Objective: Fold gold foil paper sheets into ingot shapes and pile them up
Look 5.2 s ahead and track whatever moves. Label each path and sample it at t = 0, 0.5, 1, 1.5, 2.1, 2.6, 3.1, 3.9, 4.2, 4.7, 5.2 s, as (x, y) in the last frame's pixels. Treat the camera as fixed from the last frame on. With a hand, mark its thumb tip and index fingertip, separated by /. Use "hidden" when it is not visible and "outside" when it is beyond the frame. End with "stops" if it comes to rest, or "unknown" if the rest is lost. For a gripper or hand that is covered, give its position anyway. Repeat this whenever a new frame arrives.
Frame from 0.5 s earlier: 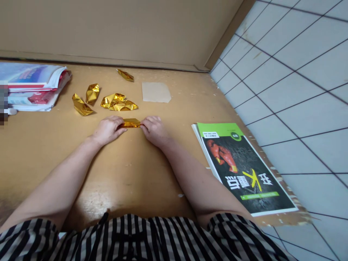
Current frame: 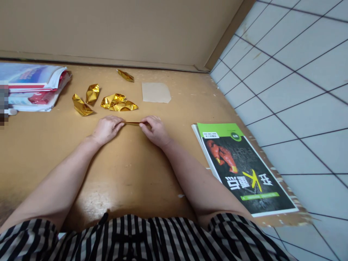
left hand: (123, 123)/(125, 123) (122, 122)/(125, 120) (128, 128)/(130, 130) (128, 128)/(131, 129) (131, 133)/(136, 128) (132, 133)/(134, 129) (127, 131)/(126, 129) (126, 130)/(127, 127) (126, 129)/(129, 125) (128, 129)/(132, 128) (127, 130)/(130, 129)
right hand: (140, 123)/(138, 125) (141, 121)/(139, 122) (139, 123)/(136, 121) (138, 127)/(132, 126) (137, 127)/(131, 121) (134, 128)/(132, 125) (139, 127)/(138, 128) (135, 129)/(132, 127) (135, 130)/(133, 129) (134, 130)/(128, 125) (136, 129)/(131, 126)

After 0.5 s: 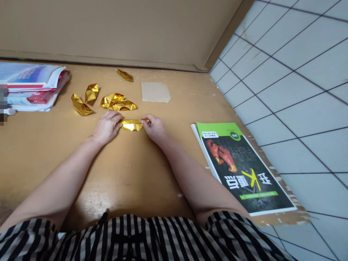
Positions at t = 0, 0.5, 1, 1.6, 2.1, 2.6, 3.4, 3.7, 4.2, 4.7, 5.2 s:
left hand: (121, 122)/(124, 119) (127, 128)/(130, 129) (127, 128)/(130, 128) (131, 132)/(135, 127) (131, 133)/(134, 129) (127, 130)/(125, 128) (126, 129)/(127, 127) (125, 129)/(128, 125) (127, 129)/(131, 128) (127, 129)/(129, 128) (123, 126)/(122, 126)
right hand: (141, 121)/(139, 121) (138, 123)/(135, 121) (137, 126)/(132, 126) (136, 127)/(130, 121) (134, 128)/(131, 125) (139, 126)/(137, 128) (134, 129)/(132, 127) (134, 130)/(132, 129) (133, 129)/(127, 124) (136, 128)/(131, 125) (140, 126)/(136, 126)

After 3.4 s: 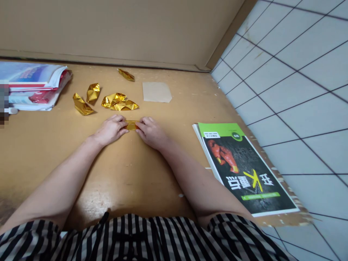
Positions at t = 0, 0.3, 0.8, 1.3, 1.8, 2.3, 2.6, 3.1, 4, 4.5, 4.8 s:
gold foil sheet: (132, 125) (132, 125) (133, 127) (133, 126) (133, 125) (133, 126) (132, 126) (132, 125) (135, 122) (134, 118) (137, 113)
left hand: (127, 129)/(128, 127) (127, 129)/(129, 125) (128, 128)/(132, 127) (128, 129)/(131, 128) (125, 126)/(124, 126) (123, 122)/(120, 126) (121, 122)/(118, 124) (120, 122)/(119, 121) (128, 119)/(121, 114) (129, 118)/(122, 116) (135, 114)/(128, 114)
right hand: (135, 129)/(133, 127) (135, 130)/(133, 129) (134, 129)/(128, 124) (137, 128)/(132, 125) (141, 126)/(137, 126) (144, 123)/(140, 125) (143, 123)/(140, 123) (143, 122)/(144, 123) (145, 119)/(148, 119) (141, 109)/(145, 109) (134, 108)/(140, 108)

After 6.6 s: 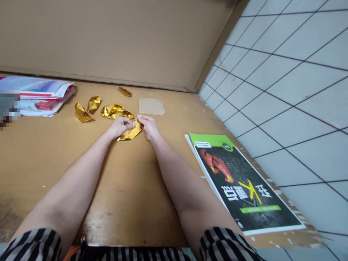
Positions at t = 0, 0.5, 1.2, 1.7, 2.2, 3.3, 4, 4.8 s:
gold foil sheet: (132, 131) (132, 132) (139, 123) (136, 120) (136, 121) (139, 121) (136, 118) (135, 117)
left hand: (141, 127)/(131, 128) (140, 128)/(131, 128) (133, 122)/(126, 123) (130, 119)/(123, 121) (132, 121)/(125, 122) (132, 121)/(126, 122) (127, 120)/(125, 118) (131, 119)/(124, 120)
right hand: (134, 115)/(137, 121) (133, 113)/(136, 121) (143, 110)/(147, 115) (141, 110)/(146, 119) (139, 112)/(144, 118) (145, 108)/(148, 115) (144, 109)/(145, 114) (139, 113)/(145, 120)

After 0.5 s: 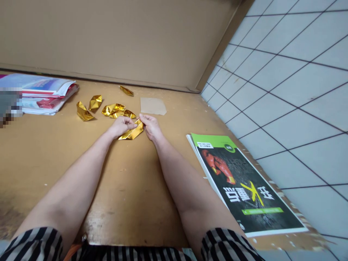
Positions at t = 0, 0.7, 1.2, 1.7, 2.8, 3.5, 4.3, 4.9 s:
gold foil sheet: (134, 131) (140, 122) (137, 120) (138, 121) (140, 121) (138, 118) (137, 116) (138, 122)
left hand: (142, 127)/(132, 128) (135, 122)/(128, 123) (132, 118)/(124, 120) (133, 121)/(126, 122) (134, 121)/(127, 122) (129, 119)/(127, 117) (132, 118)/(126, 120) (134, 123)/(127, 126)
right hand: (135, 113)/(138, 120) (144, 110)/(149, 115) (143, 109)/(148, 119) (141, 112)/(145, 118) (147, 108)/(149, 115) (146, 109)/(147, 114) (141, 112)/(147, 120) (142, 111)/(148, 120)

